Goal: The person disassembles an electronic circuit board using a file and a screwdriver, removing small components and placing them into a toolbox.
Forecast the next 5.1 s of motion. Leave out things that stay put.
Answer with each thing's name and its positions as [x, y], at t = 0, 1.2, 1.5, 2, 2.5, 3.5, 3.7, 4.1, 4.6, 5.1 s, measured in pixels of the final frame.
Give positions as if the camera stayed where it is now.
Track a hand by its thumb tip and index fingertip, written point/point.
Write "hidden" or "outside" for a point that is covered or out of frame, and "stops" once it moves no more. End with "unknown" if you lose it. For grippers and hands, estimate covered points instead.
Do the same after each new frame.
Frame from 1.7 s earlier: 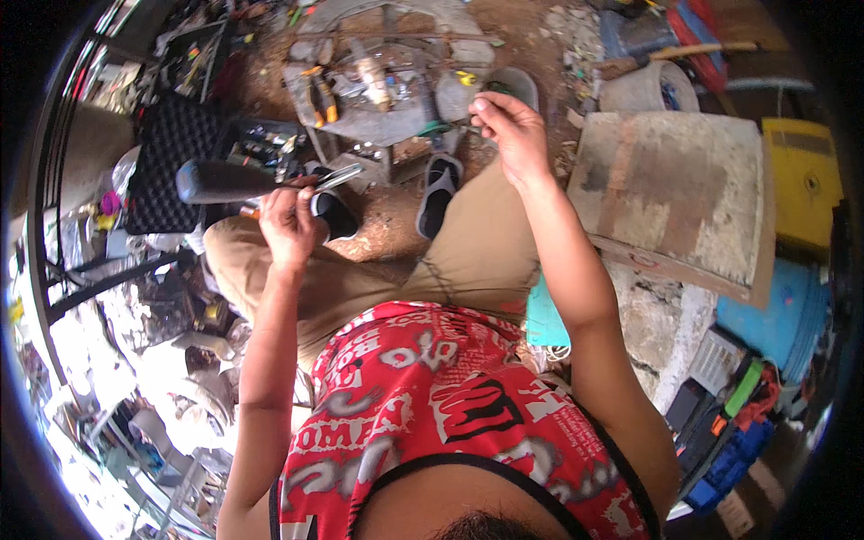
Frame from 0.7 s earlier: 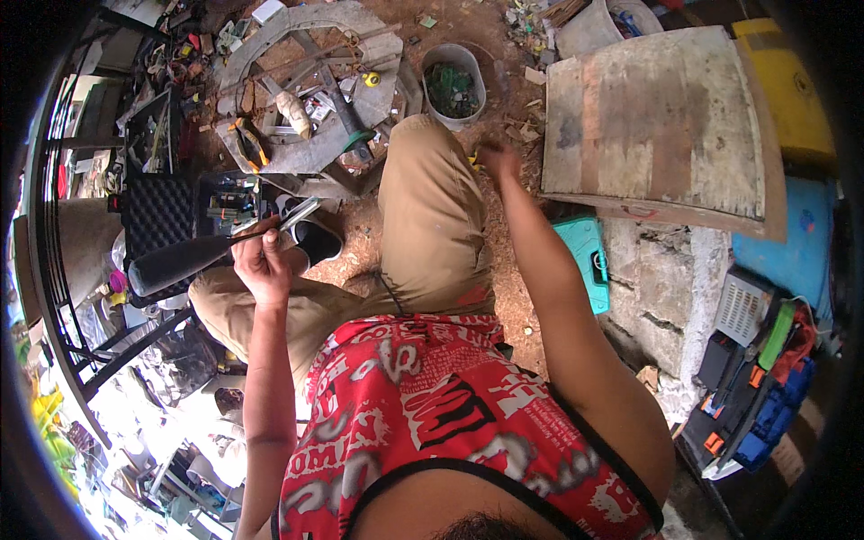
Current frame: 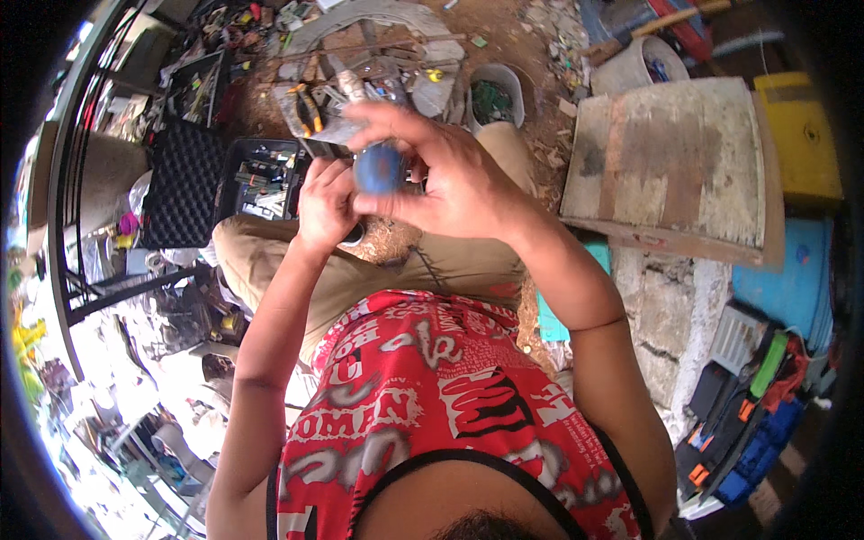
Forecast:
blue-handled file: [379, 167] [397, 118] [364, 116] stops
green memory circuit board: hidden [297, 201] [316, 199] [324, 183] [332, 182] [337, 189] [325, 189] [332, 188] [338, 188] [338, 201]
silver heat spreader plate: hidden [296, 190] [317, 188] [320, 171] [332, 172] [337, 179] [326, 177] [331, 177] [335, 172] [341, 153]
left hand: [356, 192]/[359, 178] [285, 208]/[274, 193] [299, 202]/[288, 188] [319, 189]/[298, 142] [338, 187]/[318, 149] [336, 191]/[319, 157] [332, 196]/[307, 155] [345, 189]/[323, 157] [345, 195]/[329, 166] [342, 205]/[342, 170]
right hand: [368, 203]/[360, 123] [388, 113]/[387, 106] [351, 198]/[340, 165] [354, 200]/[351, 166] [376, 198]/[363, 175] [368, 191]/[362, 181] [369, 197]/[359, 178] [369, 195]/[361, 177] [374, 168]/[369, 162] [370, 139]/[377, 136]

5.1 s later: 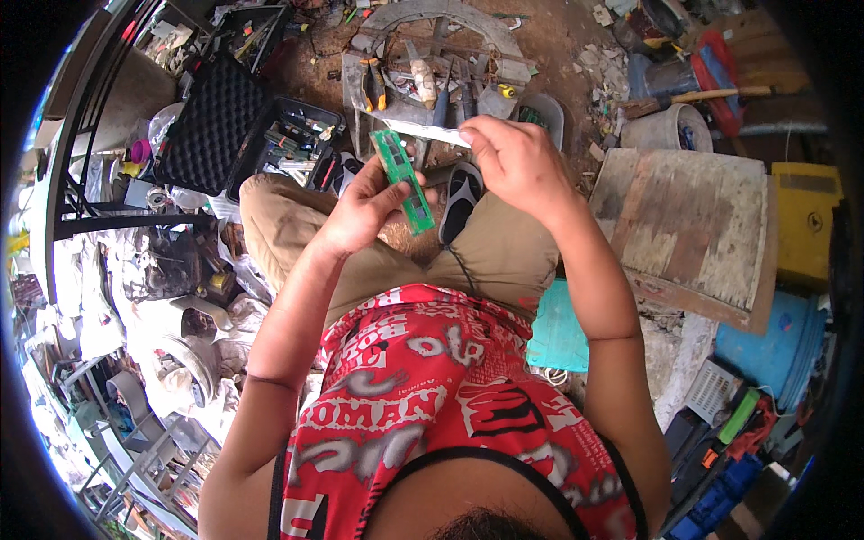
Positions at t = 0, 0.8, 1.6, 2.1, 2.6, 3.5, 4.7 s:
green memory circuit board: [402, 180] [381, 180] [374, 187] [414, 150] [441, 133] [449, 138] [458, 138]
silver heat spreader plate: [432, 134] [532, 106] hidden hidden hidden hidden hidden
left hand: [409, 184]/[411, 151] [380, 180]/[387, 157] [366, 181]/[375, 157] [406, 156]/[411, 128] [389, 156]/[397, 127] [398, 162]/[397, 130] [396, 159]/[405, 134]
right hand: [468, 130]/[469, 129] [565, 124]/[546, 122] [461, 56]/[454, 63] [430, 191]/[439, 152] [474, 161]/[452, 147] [487, 165]/[460, 153] [495, 167]/[470, 152]

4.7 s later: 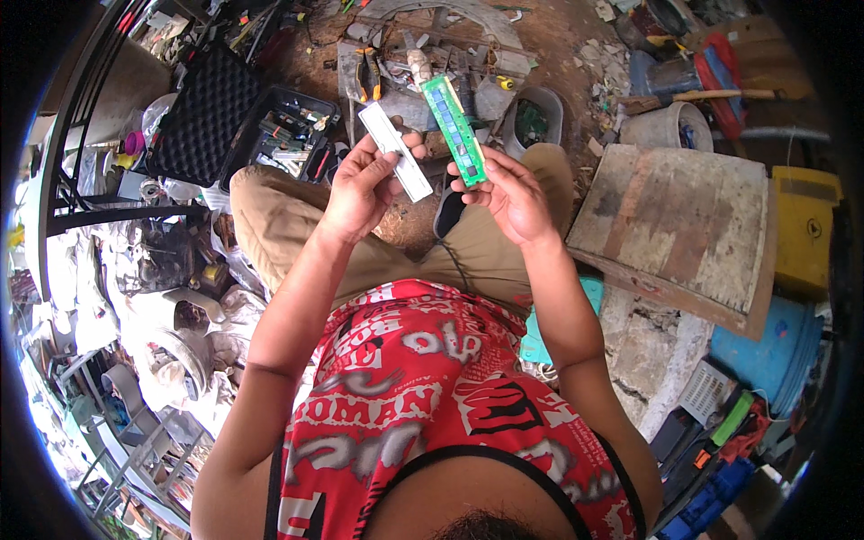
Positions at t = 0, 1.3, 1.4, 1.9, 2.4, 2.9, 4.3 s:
silver heat spreader plate: [396, 151] [365, 167] [384, 162] [414, 141] [415, 140] hidden hidden
left hand: [390, 151]/[400, 126] [367, 167]/[372, 135] [372, 167]/[378, 136] [408, 140]/[418, 115] [365, 149]/[359, 120] [192, 216]/[190, 203] [294, 192]/[286, 200]
right hand: [492, 162]/[467, 145] [548, 161]/[543, 161] [545, 165]/[541, 163] [475, 200]/[484, 171] [432, 171]/[428, 156] [430, 72]/[427, 76] [504, 150]/[486, 161]

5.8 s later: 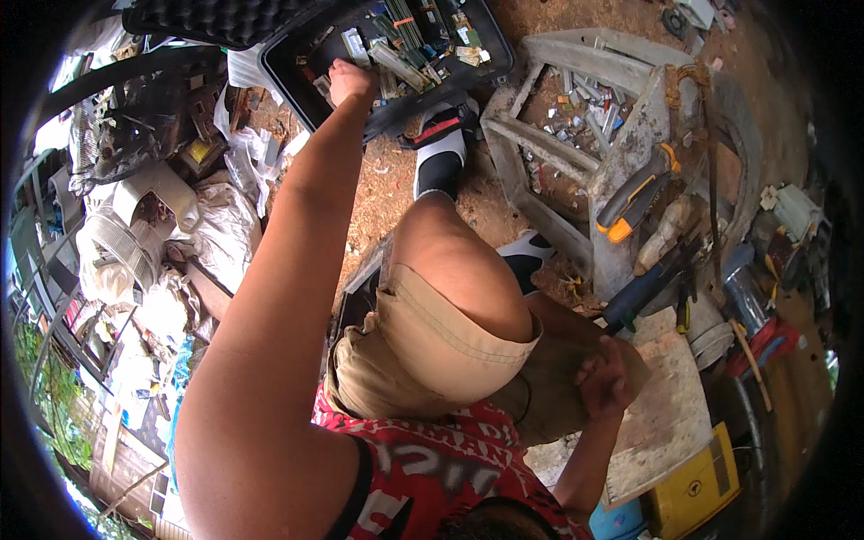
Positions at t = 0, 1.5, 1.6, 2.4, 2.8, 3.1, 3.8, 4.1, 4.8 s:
memory module with metal cover: hidden [576, 474] [575, 475] [593, 476] [596, 471] [603, 472] stops
left hand: [375, 69]/[343, 66] [535, 485]/[574, 459] [536, 485]/[574, 460] [532, 488]/[576, 466] [531, 486]/[576, 465] [539, 478]/[575, 477] [541, 477]/[580, 467] [540, 476]/[581, 469] [541, 471]/[580, 460]
right hand: [624, 383]/[604, 334] [568, 485]/[579, 468] [569, 485]/[579, 469] [585, 483]/[598, 465] [585, 476]/[600, 457] [586, 476]/[613, 455] [575, 480]/[613, 457] [571, 485]/[610, 458] [562, 485]/[608, 457]

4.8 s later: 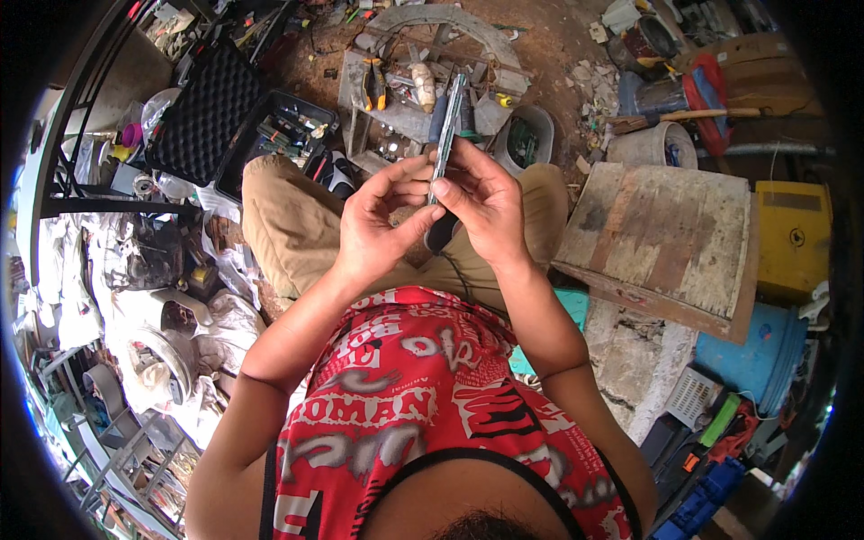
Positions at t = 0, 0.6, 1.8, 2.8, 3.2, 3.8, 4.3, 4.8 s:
memory module with metal cover: [445, 139] [446, 147] [439, 152] [378, 165] [363, 141] [386, 134] [385, 151] [385, 156]
yellow and black screwdriver: [502, 100] [502, 100] [502, 100] [502, 100] [504, 102] [605, 153] [568, 191] [567, 177]
left hand: [437, 213]/[422, 158] [406, 175]/[405, 146] [415, 180]/[419, 157] [375, 164]/[388, 150] [354, 140]/[370, 121] [398, 153]/[396, 109] [402, 172]/[404, 136] [393, 171]/[404, 137]
right hand: [438, 184]/[444, 139] [461, 180]/[441, 148] [456, 187]/[435, 156] [471, 154]/[468, 146] [494, 112]/[496, 95] [618, 150]/[608, 137] [517, 188]/[538, 155] [503, 180]/[513, 167]

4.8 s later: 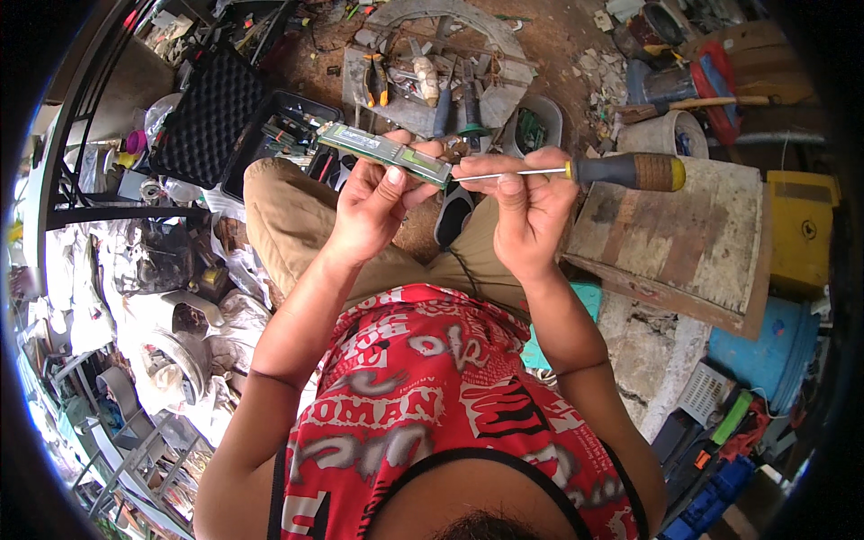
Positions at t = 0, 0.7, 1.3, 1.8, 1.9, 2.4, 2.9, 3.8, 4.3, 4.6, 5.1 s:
memory module with metal cover: [386, 154] [381, 160] [376, 170] [384, 174] [387, 160] [383, 133] [389, 136] [396, 130] [403, 126] stops
yellow and black screwdriver: [574, 171] [545, 219] [530, 249] [589, 229] [549, 194] [470, 107] [453, 124] [439, 210] [427, 146] [422, 141] [420, 137]
left hand: [394, 169]/[405, 134] [412, 182]/[402, 132] [423, 195]/[404, 150] [422, 191]/[407, 152] [415, 172]/[402, 142] [399, 131]/[391, 128] [393, 135]/[387, 130] [393, 134]/[370, 135] [396, 128]/[383, 133] stops
right hand: [506, 175]/[517, 161] [464, 195]/[486, 187] [457, 201]/[473, 205] [503, 182]/[515, 182] [480, 167]/[487, 164] [437, 122]/[435, 117] [438, 132]/[430, 118] [469, 266]/[458, 214] [441, 176]/[438, 150] [438, 170]/[432, 143] [439, 160]/[433, 146]

